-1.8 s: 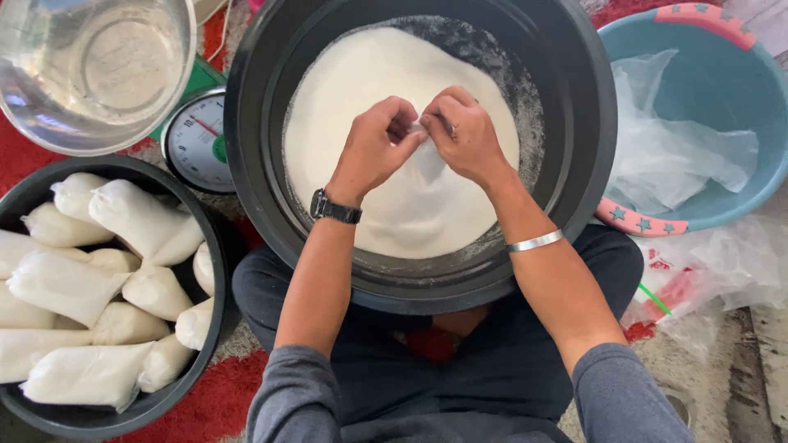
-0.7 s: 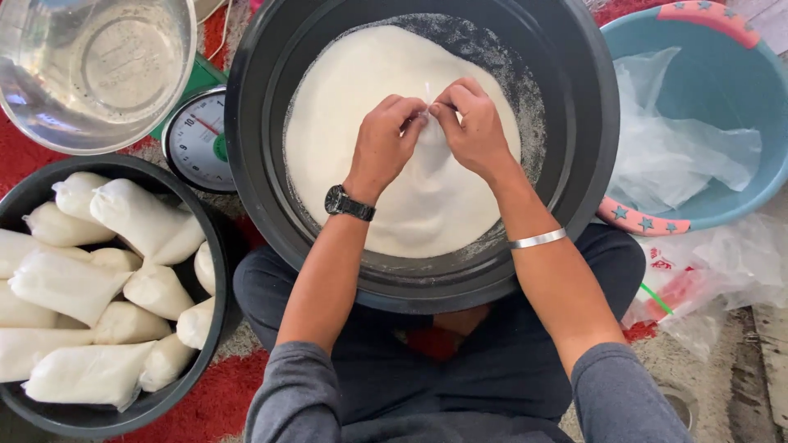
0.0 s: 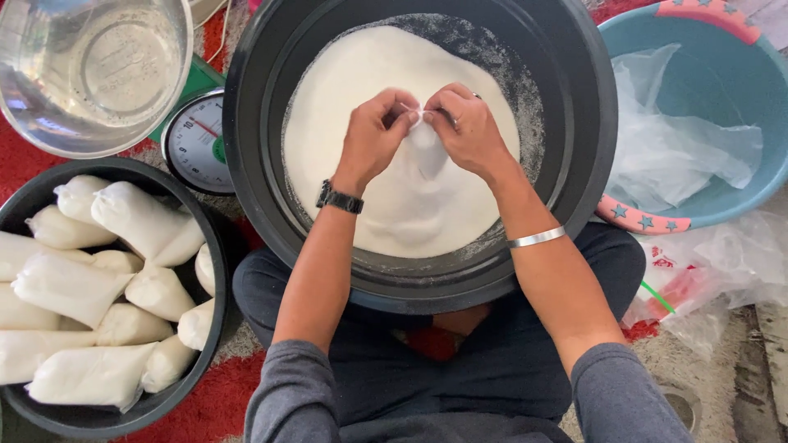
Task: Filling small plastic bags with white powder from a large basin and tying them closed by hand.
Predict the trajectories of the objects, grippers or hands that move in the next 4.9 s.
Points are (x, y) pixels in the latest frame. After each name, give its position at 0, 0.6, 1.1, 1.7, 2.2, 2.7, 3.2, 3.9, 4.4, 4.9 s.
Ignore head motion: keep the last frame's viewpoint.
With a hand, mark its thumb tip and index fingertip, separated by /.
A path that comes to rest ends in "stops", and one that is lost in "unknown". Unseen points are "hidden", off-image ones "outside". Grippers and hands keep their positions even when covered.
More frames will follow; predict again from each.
left hand: (411, 120)/(417, 117) (415, 129)/(412, 128) (415, 123)/(413, 122) (419, 134)/(413, 131) (415, 133)/(411, 129) (414, 135)/(412, 132) (416, 131)/(410, 129) (413, 129)/(414, 126) (411, 122)/(412, 126) (406, 119)/(424, 98)
right hand: (431, 117)/(429, 116) (426, 118)/(428, 120) (426, 115)/(428, 119) (424, 119)/(427, 122) (424, 121)/(426, 123) (423, 120)/(428, 123) (426, 115)/(431, 118) (427, 117)/(429, 119) (412, 133)/(417, 115) (431, 121)/(431, 116)

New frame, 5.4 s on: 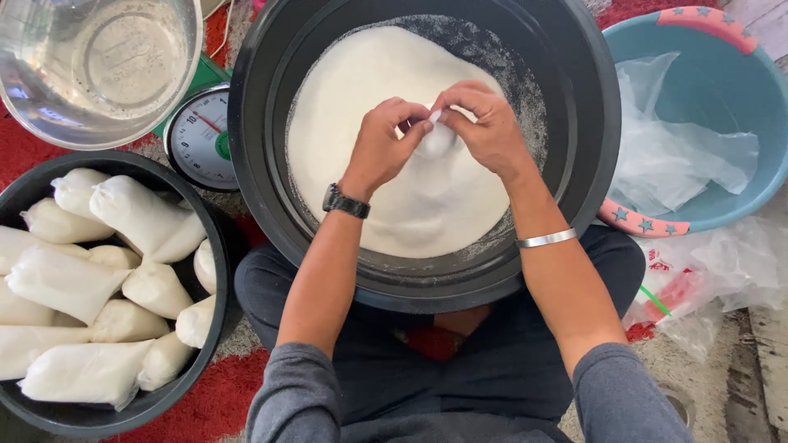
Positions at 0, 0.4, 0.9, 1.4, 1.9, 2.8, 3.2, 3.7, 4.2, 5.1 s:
small clear plastic bag of white powder: (437, 138) (431, 128) (430, 124) (427, 119) (428, 128) (433, 132) (431, 135) (432, 135) (436, 127) (426, 135)
left hand: (427, 127)/(431, 119) (423, 116)/(423, 114) (416, 114)/(429, 94) (417, 111)/(415, 114) (419, 122)/(423, 116) (426, 120)/(426, 116) (427, 122)/(426, 118) (428, 122)/(428, 120) (428, 119)/(426, 119) (415, 113)/(421, 108)
right hand: (441, 113)/(438, 109) (436, 116)/(433, 101) (450, 107)/(441, 105) (446, 108)/(442, 91) (434, 114)/(431, 108) (438, 108)/(438, 117) (439, 115)/(438, 119) (444, 117)/(441, 123) (441, 112)/(439, 122) (438, 116)/(435, 113)

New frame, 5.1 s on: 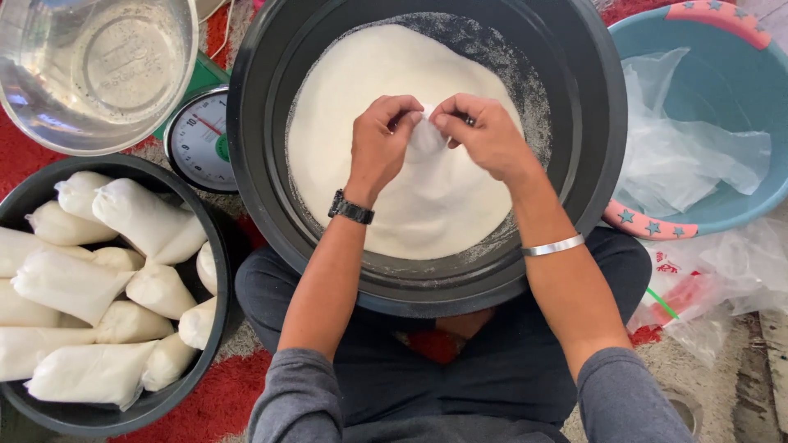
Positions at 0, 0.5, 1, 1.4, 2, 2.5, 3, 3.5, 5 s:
small clear plastic bag of white powder: (426, 137) (426, 120) (432, 126) (432, 121) (435, 124) (429, 128) (417, 138) (420, 148) (423, 156)
left hand: (415, 115)/(420, 110) (420, 118)/(421, 107) (419, 118)/(425, 107) (417, 127)/(425, 110) (418, 131)/(428, 126) (412, 137)/(411, 135) (395, 137)/(405, 115) (399, 146)/(405, 140) (405, 134)/(416, 130)
right hand: (438, 118)/(435, 114) (405, 136)/(415, 87) (410, 152)/(428, 84) (419, 136)/(436, 80) (413, 142)/(434, 90) (418, 151)/(424, 110) (409, 145)/(413, 125) (413, 144)/(416, 135) (421, 139)/(420, 137)

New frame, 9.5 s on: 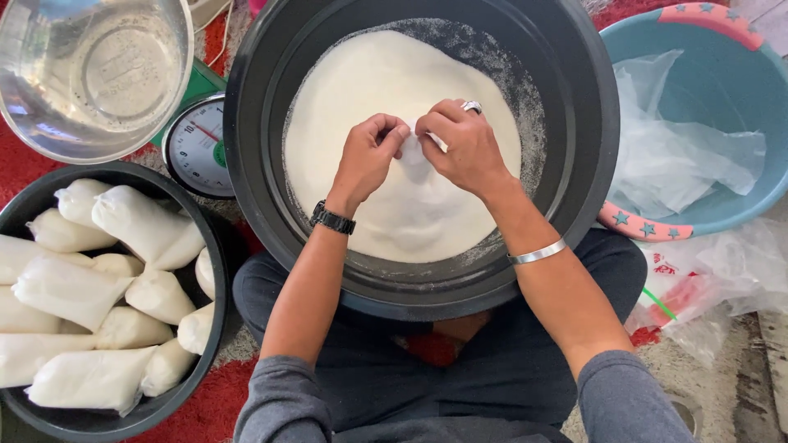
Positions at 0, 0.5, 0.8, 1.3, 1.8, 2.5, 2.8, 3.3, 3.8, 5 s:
right hand: (424, 134)/(418, 133) (420, 142)/(420, 137) (425, 128)/(419, 128) (429, 129)/(422, 126) (426, 132)/(419, 126) (422, 141)/(422, 140) (423, 139)/(419, 137) (436, 122)/(432, 122) (427, 130)/(424, 132) (428, 130)/(425, 124)

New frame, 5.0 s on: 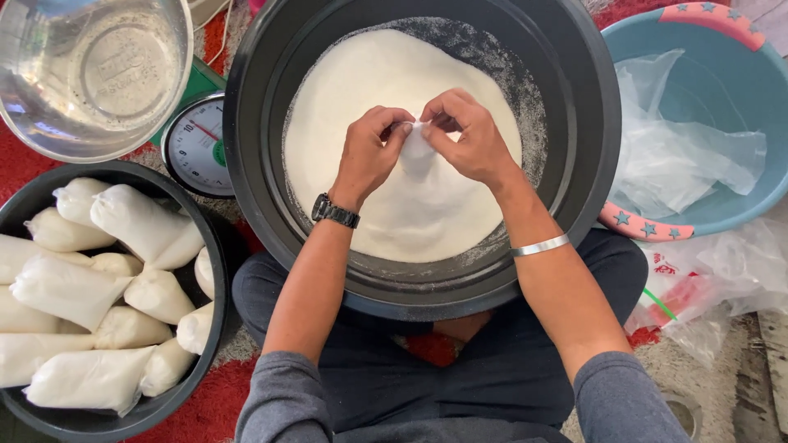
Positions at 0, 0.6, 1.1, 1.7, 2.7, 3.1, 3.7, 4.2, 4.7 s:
small clear plastic bag of white powder: (417, 148) (417, 145) (419, 149) (420, 154) (430, 131) (420, 144) (406, 141) (411, 142) (414, 145)
left hand: (407, 126)/(413, 122) (412, 135)/(408, 127) (414, 132)/(416, 131) (417, 132)/(417, 130) (438, 146)/(420, 119) (403, 126)/(415, 114) (406, 133)/(401, 92) (405, 105)/(418, 87) (411, 154)/(382, 88)
right hand: (427, 127)/(424, 121) (423, 127)/(420, 125) (428, 119)/(425, 119) (426, 126)/(426, 122) (448, 104)/(441, 89) (426, 125)/(424, 115) (411, 120)/(398, 113) (424, 134)/(427, 87) (421, 107)/(421, 104)

